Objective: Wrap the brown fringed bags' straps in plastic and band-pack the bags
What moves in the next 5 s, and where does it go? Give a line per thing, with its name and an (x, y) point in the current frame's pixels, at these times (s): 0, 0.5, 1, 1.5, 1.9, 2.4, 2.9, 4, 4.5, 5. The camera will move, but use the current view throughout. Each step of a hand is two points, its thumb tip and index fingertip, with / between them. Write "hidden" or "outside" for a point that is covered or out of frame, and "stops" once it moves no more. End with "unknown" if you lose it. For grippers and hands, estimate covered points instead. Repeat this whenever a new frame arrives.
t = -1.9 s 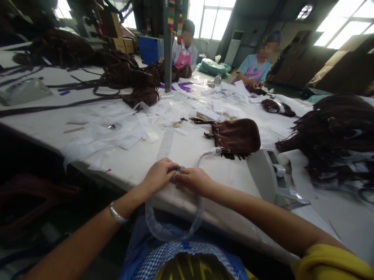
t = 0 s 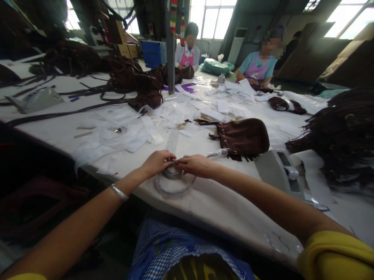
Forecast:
plastic-wrapped long strap: (173, 173) (172, 170) (174, 169) (171, 173) (170, 170) (172, 167) (179, 166) (194, 165) (198, 165) (199, 163)
left hand: (173, 163)/(176, 159) (171, 156)/(170, 158) (173, 161)/(173, 156) (170, 164)/(167, 165) (173, 160)/(174, 160) (172, 161)/(177, 156) (178, 162)/(180, 157) (190, 176)/(196, 168) (201, 176)/(199, 172) (199, 174)/(202, 171)
right hand: (181, 173)/(176, 172) (177, 172)/(178, 171) (175, 172)/(175, 170) (173, 176)/(173, 172) (174, 173)/(175, 172) (179, 172)/(178, 172) (184, 174)/(177, 166) (209, 166)/(203, 163) (213, 168)/(205, 165) (214, 168)/(208, 165)

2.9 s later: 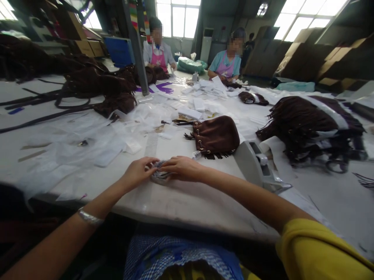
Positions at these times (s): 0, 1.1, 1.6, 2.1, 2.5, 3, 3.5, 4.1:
plastic-wrapped long strap: (160, 173) (176, 168) (180, 168) (181, 165) stops
left hand: (159, 168)/(160, 162) (173, 180)/(178, 171) (184, 178)/(183, 174) (183, 176)/(185, 173) stops
right hand: (166, 180)/(158, 173) (192, 167)/(185, 164) (196, 168)/(187, 166) (196, 167)/(190, 166) (168, 135)/(165, 132) (159, 133)/(153, 133) (158, 140)/(156, 138) (161, 142)/(158, 137)

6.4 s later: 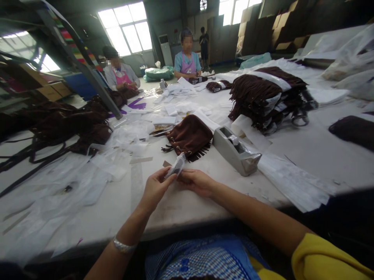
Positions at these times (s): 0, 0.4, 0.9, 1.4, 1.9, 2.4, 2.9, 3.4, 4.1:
paper band strip: (169, 166) (169, 167) (167, 168) (168, 168) (171, 171) (177, 174) (176, 175) (177, 172) (177, 170)
left hand: (177, 175)/(175, 168) (177, 176)/(170, 177) (177, 174)/(176, 175) (177, 174)/(176, 169) (176, 174)/(174, 170) (179, 176)/(178, 174) (176, 179)/(179, 175) (173, 177)/(173, 176) (175, 184)/(174, 168)

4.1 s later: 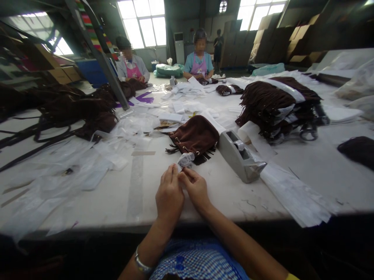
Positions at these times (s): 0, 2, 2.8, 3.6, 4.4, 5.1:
plastic-wrapped long strap: (185, 163) (182, 171) (183, 169) (184, 168) (191, 170) (209, 164)
paper band strip: (180, 167) (179, 177) (183, 175) (182, 175) (194, 176) hidden
left hand: (176, 181)/(177, 165) (180, 177)/(176, 171) (183, 180)/(181, 173) (183, 180)/(181, 173) (189, 185)/(188, 177) (164, 134)/(167, 135)
right hand: (181, 173)/(179, 170) (261, 173)/(261, 176) (185, 175)/(186, 181) (189, 176)/(189, 170) (194, 170)/(196, 167) (196, 180)/(191, 172)

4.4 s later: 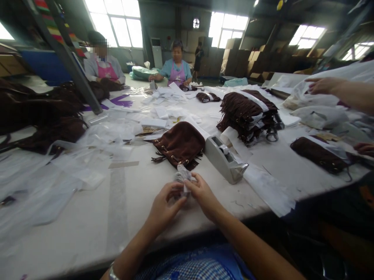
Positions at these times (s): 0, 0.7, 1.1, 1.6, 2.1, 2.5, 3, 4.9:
brown fringed bag: (181, 144) (181, 145) (178, 141) (171, 146) (180, 144) stops
plastic-wrapped long strap: (183, 180) (199, 172) (208, 168) (213, 175) stops
paper band strip: (186, 185) hidden hidden hidden (218, 170) stops
short brown strap with metal ring: (148, 140) (148, 140) (138, 132) (130, 174) (123, 206) (122, 212) (118, 212) hidden
left hand: (183, 195)/(180, 187) (148, 142)/(151, 142) (137, 135)/(134, 136) (137, 178)/(141, 175) (112, 228)/(121, 205) (118, 215)/(123, 209) (126, 210)/(131, 213) outside
right hand: (187, 179)/(187, 174) (188, 188)/(182, 180) (200, 175)/(193, 175) (147, 182)/(135, 165) (149, 182)/(149, 184) (129, 215)/(117, 199) (128, 215)/(116, 205) unknown

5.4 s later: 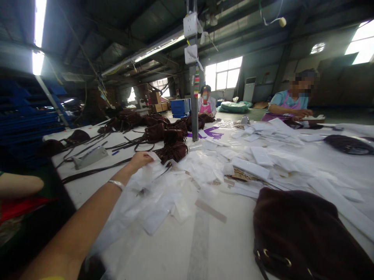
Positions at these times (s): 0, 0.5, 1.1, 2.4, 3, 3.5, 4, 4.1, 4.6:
small translucent plastic sheet: (147, 164) (154, 161) (202, 250) outside outside outside outside outside outside

